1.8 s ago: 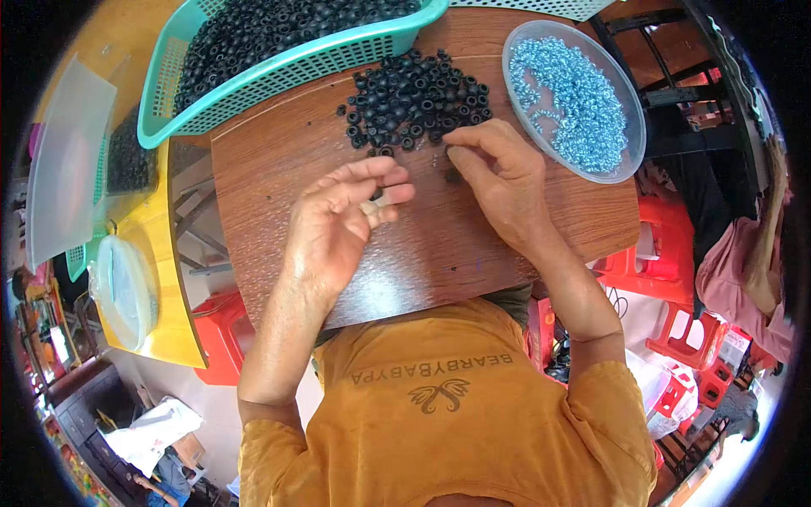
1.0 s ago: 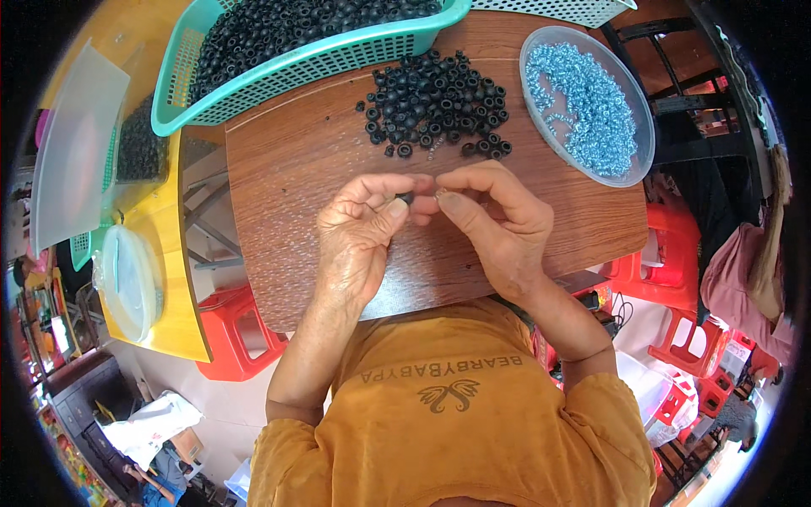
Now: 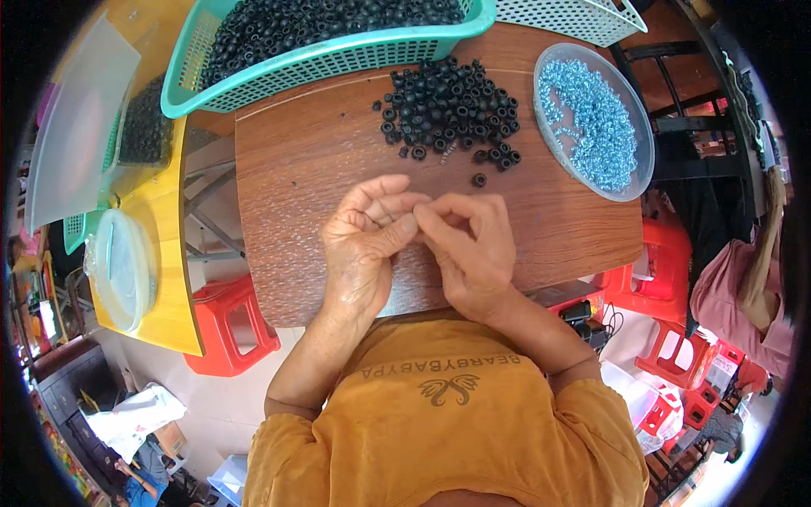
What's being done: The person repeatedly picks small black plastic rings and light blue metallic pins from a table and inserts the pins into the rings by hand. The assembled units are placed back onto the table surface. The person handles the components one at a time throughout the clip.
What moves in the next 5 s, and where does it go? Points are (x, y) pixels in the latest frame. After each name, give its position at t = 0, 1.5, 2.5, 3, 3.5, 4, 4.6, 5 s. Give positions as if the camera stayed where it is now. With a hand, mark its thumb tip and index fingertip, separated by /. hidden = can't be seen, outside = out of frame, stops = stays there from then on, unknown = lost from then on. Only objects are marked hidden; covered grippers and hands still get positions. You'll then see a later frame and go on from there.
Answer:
black plastic ring: hidden (410, 213) (429, 217) (514, 122) (586, 44) hidden hidden hidden
black plastic ring: (418, 152) (418, 152) (418, 152) (418, 152) (422, 164) (426, 176) (441, 206) (445, 209)
left hand: (417, 216)/(402, 180) (408, 221)/(392, 191) (418, 215)/(408, 190) (430, 221)/(422, 200) (417, 172)/(428, 150) (420, 170)/(418, 157) (439, 213)/(425, 174) (447, 217)/(433, 181)
right hand: (432, 235)/(422, 211) (428, 214)/(433, 209) (434, 228)/(443, 201) (449, 235)/(453, 225) (580, 58)/(591, 41) (539, 53)/(538, 31) (461, 215)/(455, 198) (457, 225)/(461, 209)

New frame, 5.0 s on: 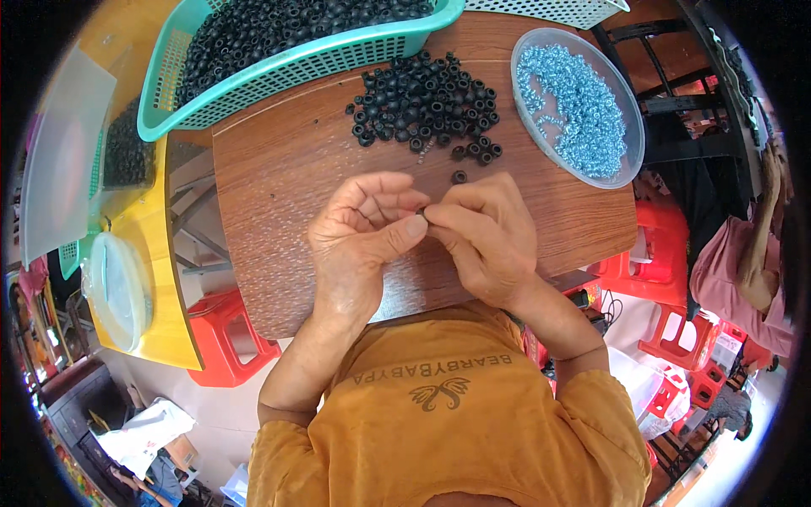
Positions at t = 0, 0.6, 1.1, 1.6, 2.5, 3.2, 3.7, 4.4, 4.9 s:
black plastic ring: (422, 213) (401, 213) (389, 207) (381, 203) (404, 215) (414, 230) (411, 223) (411, 214) (411, 213)
left hand: (424, 221)/(408, 185) (395, 220)/(386, 200) (386, 213)/(378, 195) (376, 208)/(369, 192) (401, 228)/(394, 205) (416, 239)/(405, 219) (406, 230)/(399, 214) (405, 219)/(400, 204) (405, 217)/(400, 203)
right hand: (437, 227)/(437, 212) (513, 251)/(512, 245) outside (433, 176)/(444, 172) (424, 220)/(428, 216) (425, 226)/(431, 251) (466, 151)/(464, 132) (458, 142)/(459, 135) (456, 137)/(460, 132)

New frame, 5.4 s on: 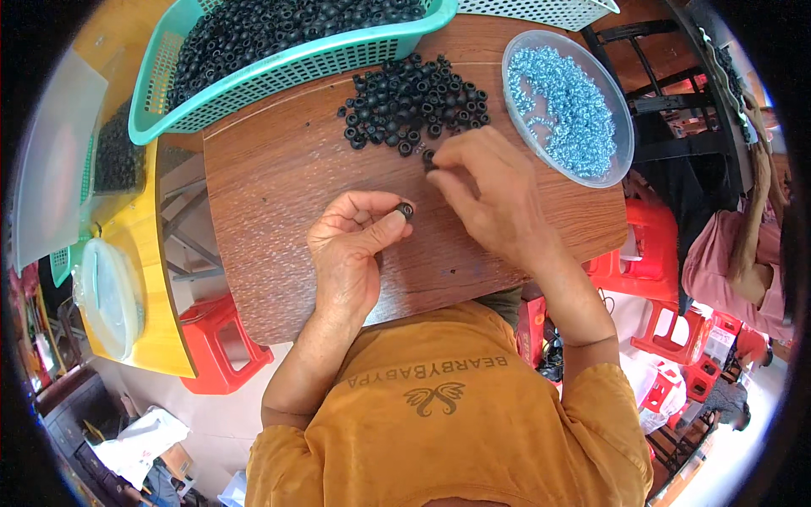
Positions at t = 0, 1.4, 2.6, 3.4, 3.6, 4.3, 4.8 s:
right hand: (443, 177)/(452, 168) (423, 221)/(427, 209) (422, 220)/(417, 208) (423, 219)/(419, 209) (420, 223)/(416, 213) (414, 216)/(411, 203) (414, 212)/(413, 197)

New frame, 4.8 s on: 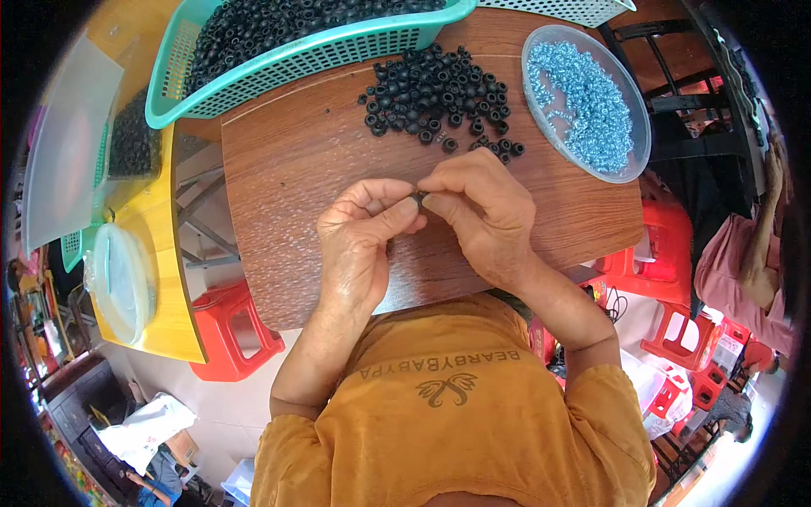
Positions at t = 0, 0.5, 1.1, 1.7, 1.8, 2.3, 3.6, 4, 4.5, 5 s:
black plastic ring: (418, 199) (419, 197) (525, 69) outside outside hidden hidden hidden hidden hidden
black plastic ring: (449, 144) (449, 144) (449, 144) hidden hidden hidden (422, 194) (401, 196) stops
left hand: (408, 201)/(406, 185) (406, 198)/(394, 179) (419, 215)/(407, 193) (450, 163)/(465, 148) (452, 165)/(460, 160) (463, 165)/(463, 169) (421, 201)/(416, 179) (400, 202)/(396, 184) (393, 198)/(389, 182) (402, 208)/(395, 185)
right hand: (433, 199)/(433, 184) (422, 216)/(432, 187) (429, 227)/(437, 208) (594, 1)/outside outside outside (434, 206)/(437, 192) (459, 166)/(457, 155) (456, 139)/(445, 133) (424, 200)/(427, 190)

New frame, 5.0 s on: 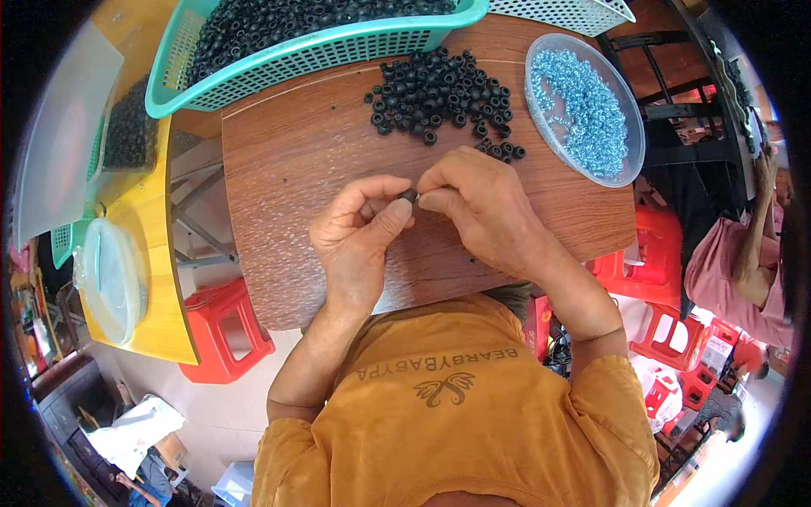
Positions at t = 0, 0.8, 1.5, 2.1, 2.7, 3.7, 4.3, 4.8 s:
black plastic ring: (408, 196) (380, 193) (368, 191) (362, 186) (383, 187) (399, 190) (404, 193) (414, 199)
left hand: (407, 207)/(401, 184) (377, 198)/(373, 183) (360, 193)/(357, 180) (356, 189)/(353, 176) (370, 192)/(367, 175) (399, 195)/(393, 178) (402, 199)/(397, 182) (405, 202)/(400, 191)
right hand: (429, 199)/(433, 190) (397, 122)/(400, 118) (368, 109)/(370, 102) (387, 152)/(384, 133) (399, 192)/(397, 175) (420, 196)/(418, 182) (422, 199)/(422, 182) (423, 213)/(428, 183)

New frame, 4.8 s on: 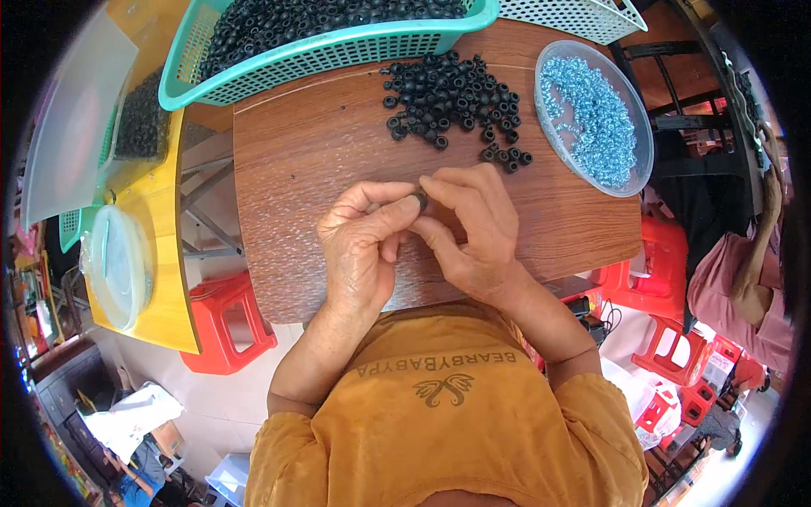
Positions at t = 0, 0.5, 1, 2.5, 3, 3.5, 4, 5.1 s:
black plastic ring: (419, 200) (440, 198) (459, 197) hidden hidden hidden hidden hidden
black plastic ring: (398, 133) (398, 133) (398, 133) (429, 186) (430, 200) (420, 207) (420, 205) (411, 211)
left hand: (410, 203)/(405, 192) (415, 213)/(406, 202) (416, 196)/(414, 185) (420, 188)/(412, 174) (421, 198)/(410, 177) (419, 207)/(420, 192) (421, 205)/(418, 187) (415, 209)/(414, 194)
right hand: (427, 214)/(433, 185) (431, 216)/(438, 201) (466, 200)/(474, 183) (445, 198)/(442, 175) (444, 212)/(446, 190) (441, 225)/(446, 203) (520, 177)/(513, 155) (574, 131)/(574, 123)

